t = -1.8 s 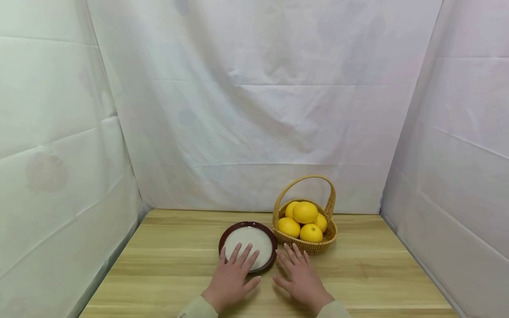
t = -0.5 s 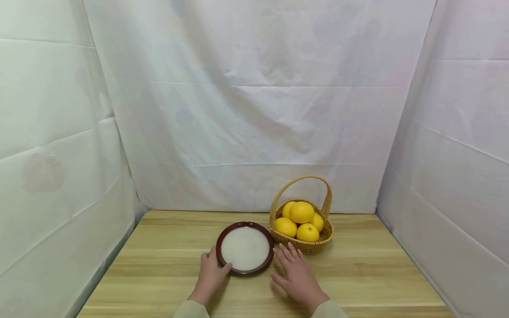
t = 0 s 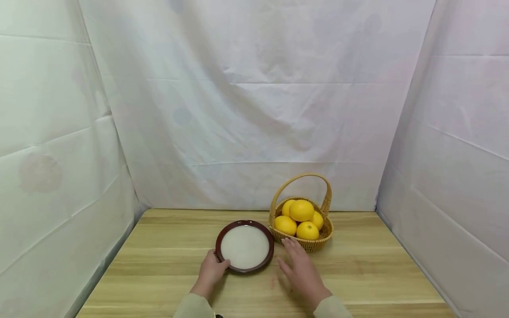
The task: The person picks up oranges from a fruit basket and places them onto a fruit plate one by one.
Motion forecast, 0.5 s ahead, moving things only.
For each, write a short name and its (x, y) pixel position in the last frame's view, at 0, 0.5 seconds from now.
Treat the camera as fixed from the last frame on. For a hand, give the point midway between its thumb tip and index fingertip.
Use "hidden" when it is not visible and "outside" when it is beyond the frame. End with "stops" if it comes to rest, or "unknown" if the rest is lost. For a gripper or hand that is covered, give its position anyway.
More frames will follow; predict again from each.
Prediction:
right hand: (281, 252) (291, 238)

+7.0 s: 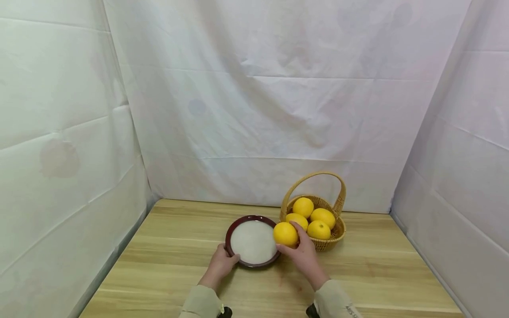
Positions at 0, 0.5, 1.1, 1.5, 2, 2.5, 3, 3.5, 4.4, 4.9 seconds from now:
yellow orange: (285, 234) (277, 239) (275, 240) (272, 240) (271, 240) (263, 241) (273, 242) stops
right hand: (284, 234) (276, 238) (274, 239) (272, 239) (271, 239) (272, 239) (274, 238) (277, 236) (284, 233) (287, 232)

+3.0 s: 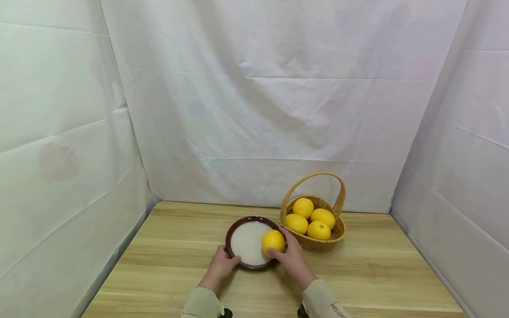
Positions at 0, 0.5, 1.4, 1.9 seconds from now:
right hand: (274, 239) (277, 237) (284, 233) (287, 232)

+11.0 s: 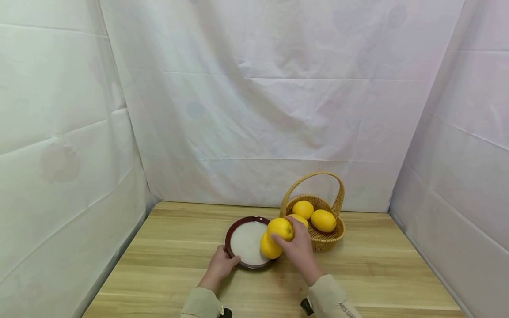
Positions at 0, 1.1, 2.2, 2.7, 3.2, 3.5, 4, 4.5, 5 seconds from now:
yellow orange: (280, 231) (264, 235) (253, 246) (251, 250) stops
right hand: (279, 227) (261, 233) (249, 246) (246, 251) (244, 254) (244, 253) (244, 252) (247, 250) (250, 250)

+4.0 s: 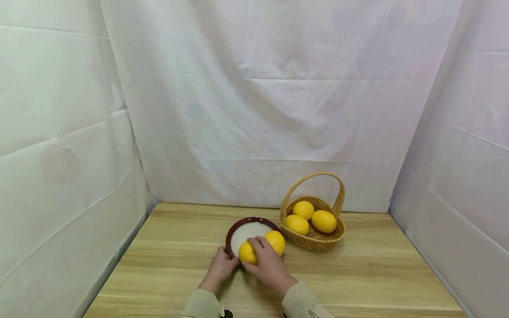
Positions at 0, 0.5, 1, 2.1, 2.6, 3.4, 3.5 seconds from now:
right hand: (244, 253) (247, 251) (251, 251) (265, 248) (272, 244) (285, 235) (287, 234)

